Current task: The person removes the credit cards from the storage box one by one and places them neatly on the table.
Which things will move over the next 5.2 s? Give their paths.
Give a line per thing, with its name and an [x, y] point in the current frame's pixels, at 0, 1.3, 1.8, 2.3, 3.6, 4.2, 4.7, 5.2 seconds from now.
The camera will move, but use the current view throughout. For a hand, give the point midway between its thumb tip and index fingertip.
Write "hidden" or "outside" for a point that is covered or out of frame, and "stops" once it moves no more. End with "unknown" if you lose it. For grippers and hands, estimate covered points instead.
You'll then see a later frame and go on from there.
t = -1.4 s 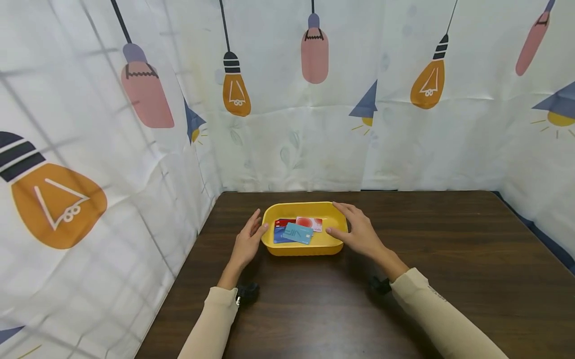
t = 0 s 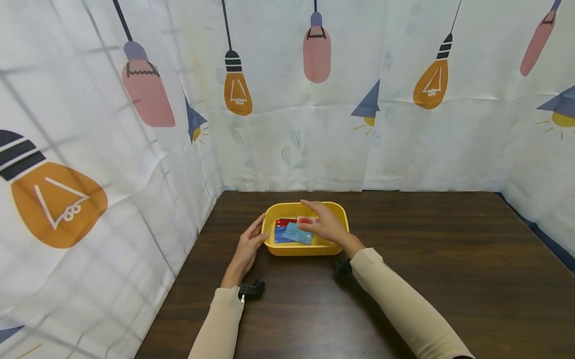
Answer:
light blue VIP card: [298, 233] [298, 233] [298, 234] [299, 235] [298, 234] [297, 232] [296, 222] [298, 216]
right hand: [291, 214] [290, 236] [291, 238] [292, 237] [294, 238] [294, 232] [293, 219] [295, 217]

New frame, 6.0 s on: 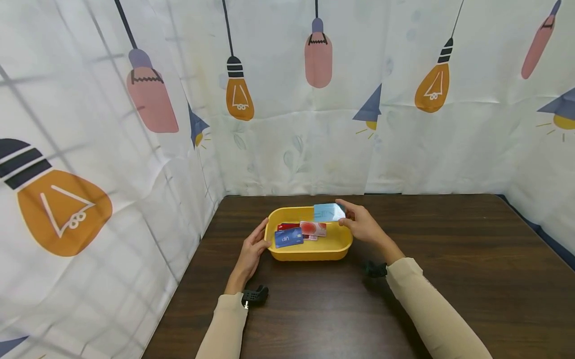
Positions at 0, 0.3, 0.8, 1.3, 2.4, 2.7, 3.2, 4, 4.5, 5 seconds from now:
light blue VIP card: [329, 212] [345, 211] [365, 215] [376, 218] [374, 217] [371, 214] [368, 210] [365, 208] stops
right hand: [329, 211] [345, 211] [365, 215] [377, 217] [374, 216] [372, 214] [369, 211] [366, 208] stops

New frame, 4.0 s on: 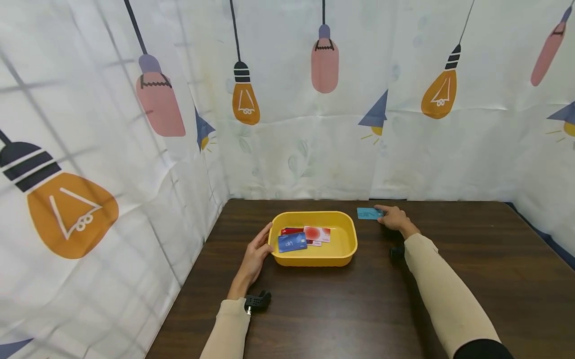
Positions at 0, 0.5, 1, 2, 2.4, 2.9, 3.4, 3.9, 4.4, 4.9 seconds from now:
right hand: [370, 213] [369, 211] [368, 211] [369, 209] [371, 207] [348, 204] [307, 223] [292, 236] [291, 241] [291, 243]

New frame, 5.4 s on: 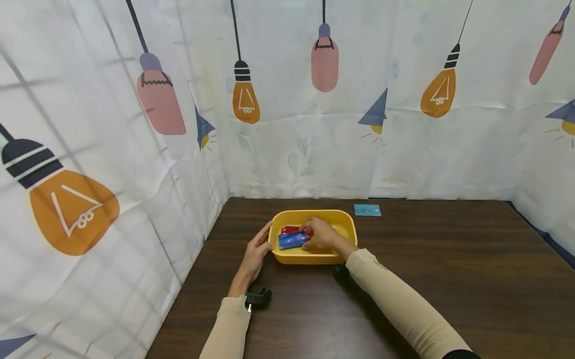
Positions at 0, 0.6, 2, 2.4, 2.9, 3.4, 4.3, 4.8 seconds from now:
dark blue VIP card: [293, 240] [295, 240] [296, 231] [297, 226] [309, 217] [322, 215] [342, 211] [354, 208]
right hand: [292, 242] [294, 242] [293, 228] [293, 224] [308, 215] [321, 213] [344, 209] [355, 206]

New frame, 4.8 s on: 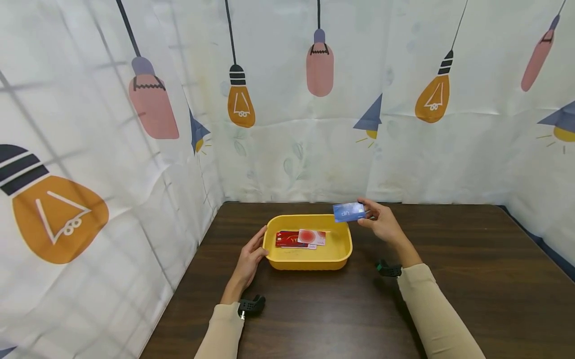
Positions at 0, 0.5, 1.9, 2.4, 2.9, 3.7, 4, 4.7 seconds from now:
dark blue VIP card: [349, 212] [357, 212] [391, 224] [394, 229] [393, 228] [393, 220] [392, 218] [389, 216]
right hand: [351, 211] [358, 210] [393, 225] [395, 229] [395, 228] [395, 221] [395, 219] [392, 217]

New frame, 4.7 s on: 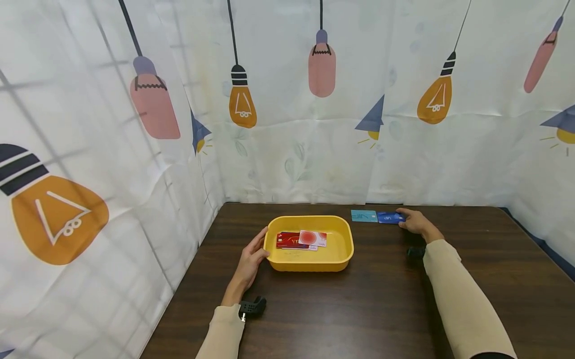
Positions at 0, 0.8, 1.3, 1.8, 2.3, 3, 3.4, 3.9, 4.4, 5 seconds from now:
right hand: [393, 218] [393, 217] [392, 216] [393, 216] [394, 217] [398, 211] [349, 212] [313, 228] [304, 233] [306, 241]

